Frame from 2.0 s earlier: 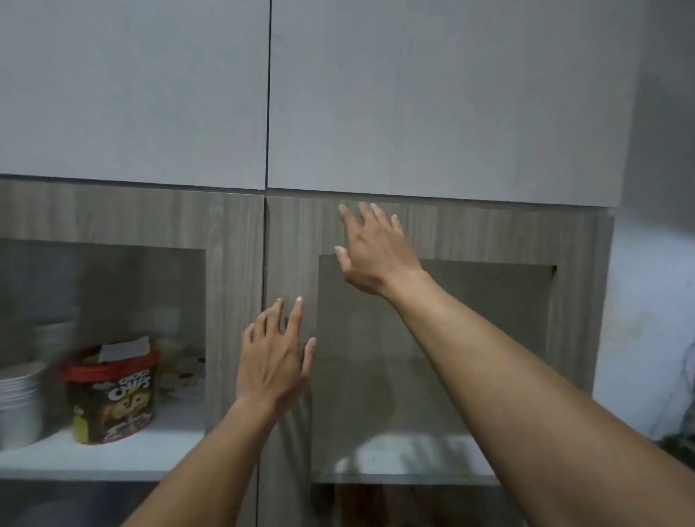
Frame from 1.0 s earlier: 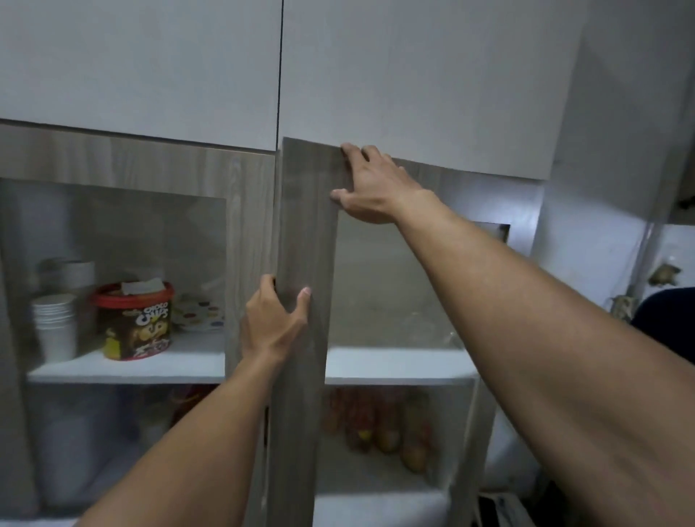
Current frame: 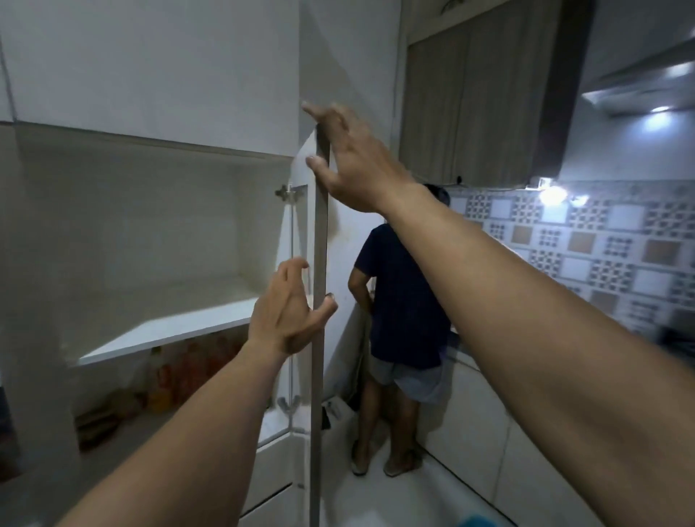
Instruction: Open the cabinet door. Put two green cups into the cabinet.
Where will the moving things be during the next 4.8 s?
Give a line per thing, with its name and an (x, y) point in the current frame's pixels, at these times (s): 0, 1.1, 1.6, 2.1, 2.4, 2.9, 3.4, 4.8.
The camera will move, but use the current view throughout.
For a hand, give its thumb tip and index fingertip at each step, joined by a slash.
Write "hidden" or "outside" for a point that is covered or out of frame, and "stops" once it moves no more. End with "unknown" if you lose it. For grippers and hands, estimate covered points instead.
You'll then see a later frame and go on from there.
glass-panelled cabinet door: (317, 348) (388, 292) stops
left hand: (333, 292)/(308, 266) (488, 270)/(446, 230) (482, 248)/(452, 224) (315, 234)/(297, 207) (183, 263)/(153, 229) outside outside outside
right hand: (310, 157)/(310, 109) (491, 196)/(494, 153) (494, 190)/(492, 148) (346, 205)/(342, 172) (220, 238)/(220, 201) outside outside outside

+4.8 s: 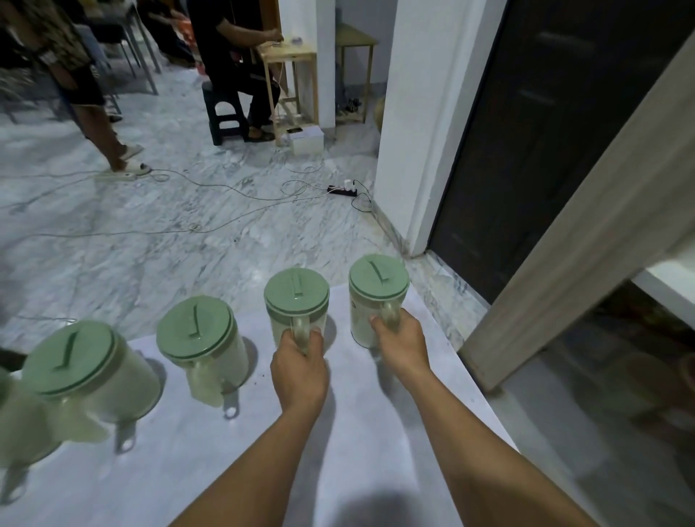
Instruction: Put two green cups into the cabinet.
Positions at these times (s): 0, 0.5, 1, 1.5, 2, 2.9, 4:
green lidded cup: (378, 299) (410, 291) outside hidden hidden hidden hidden
green lidded cup: (298, 306) (301, 276) (200, 464) hidden hidden hidden hidden
left hand: (310, 328)/(309, 340) (310, 306)/(310, 327) (275, 483)/outside unknown
right hand: (374, 317)/(377, 319) (414, 303)/(413, 313) unknown

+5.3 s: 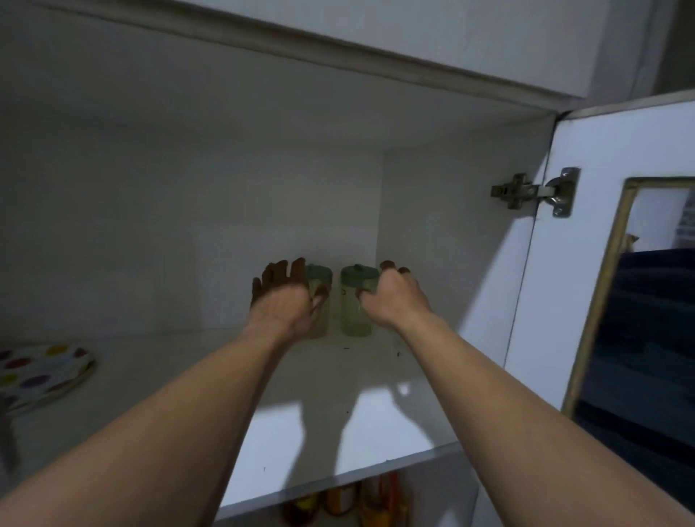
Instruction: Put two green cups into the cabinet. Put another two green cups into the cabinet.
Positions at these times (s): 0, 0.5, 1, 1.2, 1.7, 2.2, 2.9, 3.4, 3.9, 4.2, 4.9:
left hand: (324, 280)/(299, 256) (181, 310)/(152, 267) unknown
right hand: (362, 291)/(381, 271) (234, 264)/(279, 232) unknown

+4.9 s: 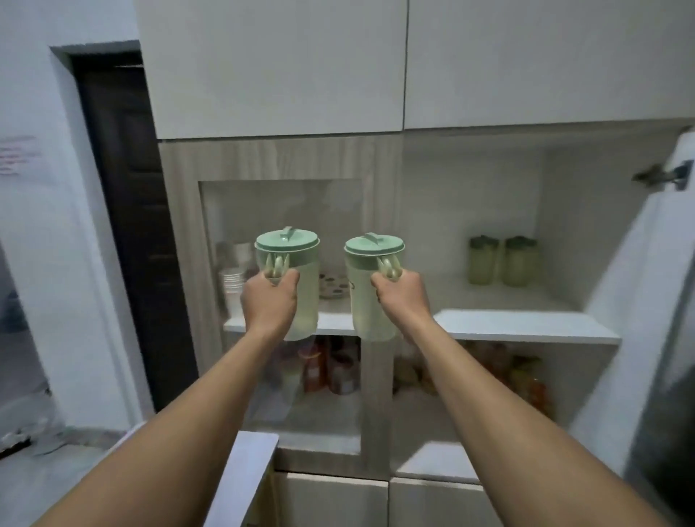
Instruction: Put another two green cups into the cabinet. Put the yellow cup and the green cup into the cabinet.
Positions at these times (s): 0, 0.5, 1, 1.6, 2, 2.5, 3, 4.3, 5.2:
green lidded cup: (374, 286) (535, 270) (547, 260) (498, 250) (476, 254) (465, 251) (459, 257) stops
green lidded cup: (289, 280) (442, 257) (472, 254) (447, 249) (434, 256) (428, 256) (430, 256) (430, 256) hidden
left hand: (294, 270)/(297, 283) (447, 249)/(450, 264) (477, 247)/(477, 260) (450, 244)/(452, 253) (438, 251)/(437, 256) (433, 252)/(432, 259) (440, 257)/(418, 253) (393, 264)/(371, 239) outside
right hand: (374, 277)/(375, 288) (526, 262)/(529, 269) (538, 258)/(543, 263) (495, 251)/(497, 256) (469, 257)/(472, 261) (456, 255)/(462, 259) (457, 260)/(469, 258) (420, 255)/(425, 225) outside

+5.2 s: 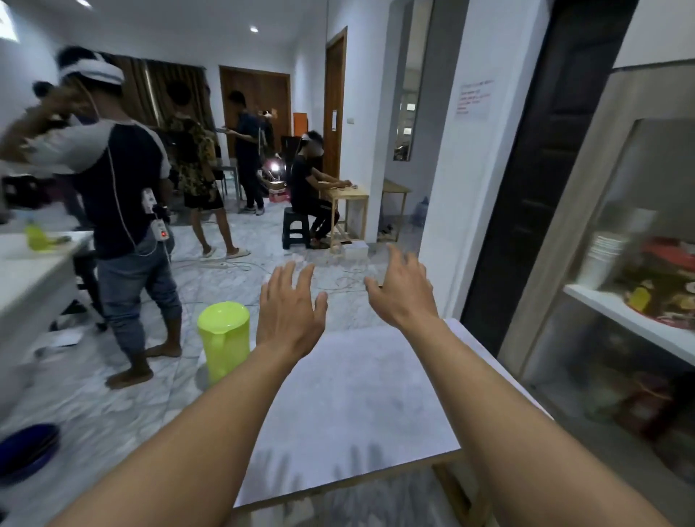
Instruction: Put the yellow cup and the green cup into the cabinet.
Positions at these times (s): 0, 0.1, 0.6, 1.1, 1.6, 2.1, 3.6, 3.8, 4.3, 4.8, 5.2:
green lidded cup: hidden hidden (265, 326) (274, 334) (275, 326) (325, 277) hidden hidden hidden hidden hidden
large yellow lidded cup: (225, 339) (225, 339) (225, 339) (223, 338) (223, 334) (276, 266) outside outside outside outside outside
left hand: (321, 291)/(307, 265) (293, 302)/(279, 277) (229, 331)/(202, 317) (230, 342)/(221, 350) (223, 318)/(227, 331) (267, 249)/(262, 266) outside outside outside outside outside
right hand: (370, 276)/(391, 247) (337, 286)/(357, 258) (264, 332)/(278, 313) (264, 350)/(274, 351) (276, 332)/(280, 336) (328, 275)/(329, 281) unknown

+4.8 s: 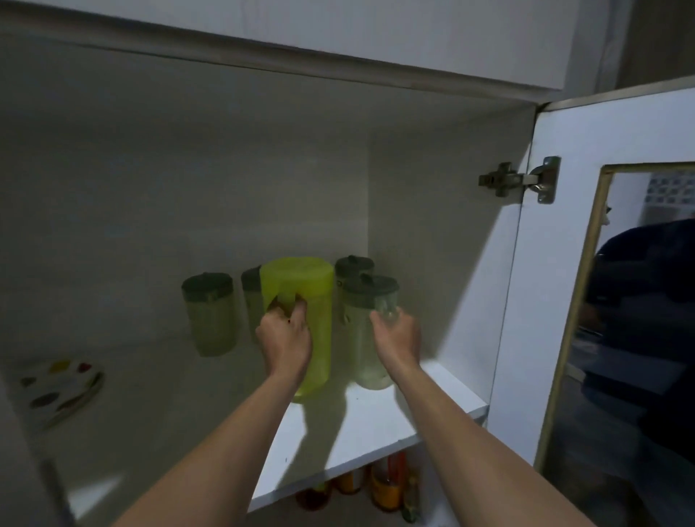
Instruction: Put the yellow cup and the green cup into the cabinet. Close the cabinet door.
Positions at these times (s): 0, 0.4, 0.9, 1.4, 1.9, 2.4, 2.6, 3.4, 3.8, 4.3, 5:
glass-panelled cabinet door: (614, 337) (614, 337) (614, 337) (614, 337) (614, 337) (614, 337) (614, 337) hidden hidden hidden (378, 414)
green lidded cup: (370, 329) (361, 312) (356, 310) (364, 312) stops
large yellow lidded cup: (299, 323) (305, 301) (305, 296) (312, 308) stops
left hand: (296, 299)/(301, 319) (302, 293)/(304, 315) (314, 284)/(292, 294) (317, 266)/(291, 268) (533, 203)/(513, 194) outside outside unknown
right hand: (374, 313)/(374, 317) (363, 310)/(367, 317) (352, 310)/(366, 309) (394, 306)/(410, 280) (659, 252)/(672, 199) unknown

